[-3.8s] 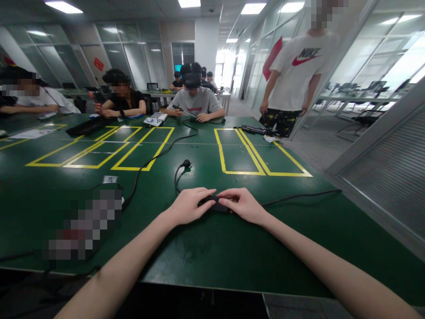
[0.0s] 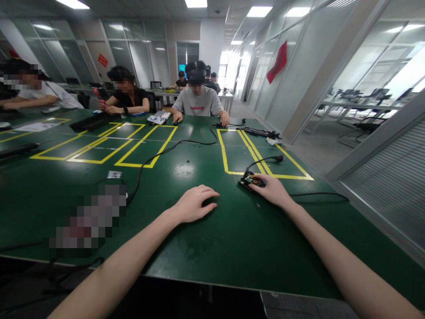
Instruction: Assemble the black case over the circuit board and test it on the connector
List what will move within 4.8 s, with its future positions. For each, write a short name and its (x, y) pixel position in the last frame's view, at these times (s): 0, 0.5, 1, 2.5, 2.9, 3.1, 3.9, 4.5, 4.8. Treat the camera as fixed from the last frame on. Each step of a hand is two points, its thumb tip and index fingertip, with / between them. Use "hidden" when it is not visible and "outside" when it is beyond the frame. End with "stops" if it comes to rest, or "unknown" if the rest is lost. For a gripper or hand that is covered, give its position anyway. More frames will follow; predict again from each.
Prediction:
circuit board with black power cord: (251, 180) (220, 204) (217, 201) (212, 196) (212, 194) (212, 194) (214, 199) stops
black case bottom shell: (244, 184) (216, 207) (216, 207) (216, 207) (216, 207) (216, 207) (216, 207) (216, 207) (215, 204)
left hand: (216, 205)/(221, 199) (216, 215)/(219, 199) (214, 211)/(217, 193) (199, 196)/(204, 193) (200, 195)/(205, 191) (200, 194)/(205, 191) (199, 199)/(200, 199) stops
right hand: (249, 185)/(249, 179) (223, 212)/(217, 202) (225, 200)/(228, 205) (221, 202)/(221, 198) (220, 200)/(221, 196) (222, 196)/(221, 193) (228, 198)/(229, 201) (225, 199)/(224, 199) (226, 199)/(225, 201)

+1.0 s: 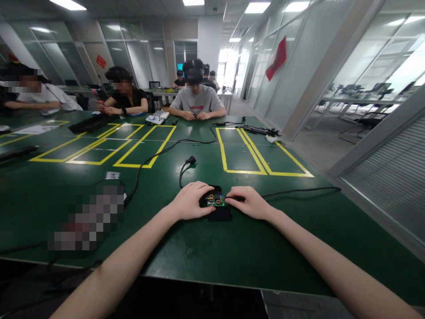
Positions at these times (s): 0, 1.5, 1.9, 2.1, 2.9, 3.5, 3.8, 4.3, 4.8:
black case bottom shell: (220, 215) (220, 215) (220, 215) (220, 215) (220, 215) (220, 215) (214, 203) stops
left hand: (213, 210)/(215, 192) (198, 196)/(203, 192) (199, 194)/(204, 190) (199, 194)/(204, 190) (198, 198)/(199, 198) stops
right hand: (224, 198)/(227, 204) (220, 201)/(220, 197) (219, 199)/(219, 195) (221, 195)/(220, 192) (227, 197)/(228, 200) (224, 198)/(223, 198) stops

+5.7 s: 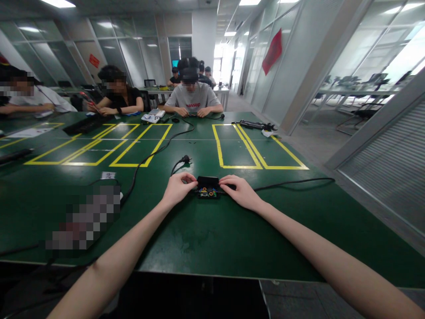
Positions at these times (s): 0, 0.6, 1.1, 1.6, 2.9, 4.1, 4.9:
black case top cover: (208, 182) (208, 184) (209, 189) (211, 190) (213, 194) (210, 192) (212, 189)
left hand: (197, 183)/(196, 184) (196, 186)/(196, 186) (197, 188)/(197, 190) (205, 188)/(203, 188) (213, 200)/(215, 186) (211, 191)/(212, 190) (212, 196)/(212, 189)
right hand: (221, 185)/(217, 189) (221, 185)/(218, 187) (220, 189)/(218, 191) (218, 191)/(218, 191) (215, 201)/(209, 195) (218, 198)/(214, 199) (217, 195)/(215, 188)

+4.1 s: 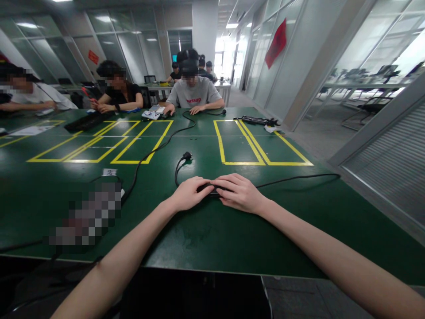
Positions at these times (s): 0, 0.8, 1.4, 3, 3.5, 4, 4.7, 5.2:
circuit board with black power cord: hidden hidden hidden hidden (282, 160) (283, 161) (247, 170) (218, 195)
black case top cover: (212, 189) (214, 186) (211, 190) hidden hidden hidden (242, 161) (230, 169)
black case bottom shell: (213, 195) (214, 190) (211, 195) hidden (276, 162) (271, 164) (236, 178) (214, 203)
left hand: (212, 187)/(214, 186) (214, 193)/(213, 186) (215, 195)/(213, 192) (212, 193)/(215, 191) (212, 194)/(215, 191) (212, 194)/(215, 193) (212, 194)/(216, 191) (216, 209)/(218, 187)
right hand: (219, 194)/(216, 195) (219, 191)/(216, 184) (218, 198)/(207, 189) unknown

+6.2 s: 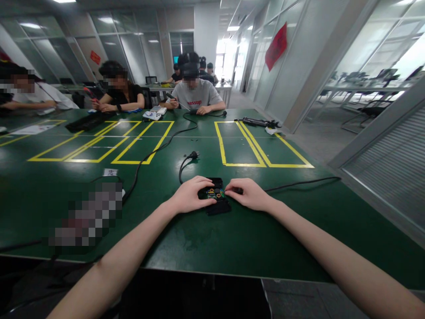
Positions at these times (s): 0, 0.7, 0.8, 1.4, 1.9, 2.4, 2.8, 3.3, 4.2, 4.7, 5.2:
left hand: (215, 202)/(216, 188) (206, 191)/(208, 188) (203, 191)/(205, 189) (202, 191)/(202, 191) (202, 202)/(201, 201) (201, 203)/(202, 203) (202, 200)/(202, 200) (202, 199)/(201, 199) (200, 199)/(200, 199) (200, 198)/(197, 201) (201, 198)/(200, 199)

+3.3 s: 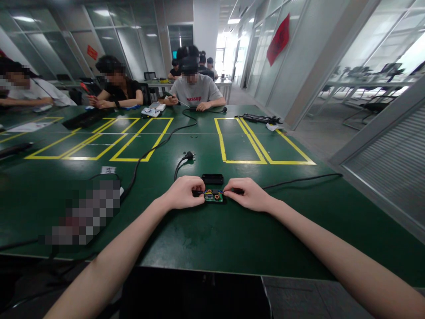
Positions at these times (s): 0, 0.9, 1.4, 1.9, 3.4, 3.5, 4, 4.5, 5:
left hand: (202, 196)/(201, 197) (200, 197)/(200, 196) (199, 196)/(197, 198) (200, 195)/(200, 197) (202, 181)/(202, 182) stops
right hand: (224, 193)/(225, 198) (228, 195)/(227, 196) (228, 194)/(229, 199) (228, 197)/(229, 199) (224, 182)/(223, 182) stops

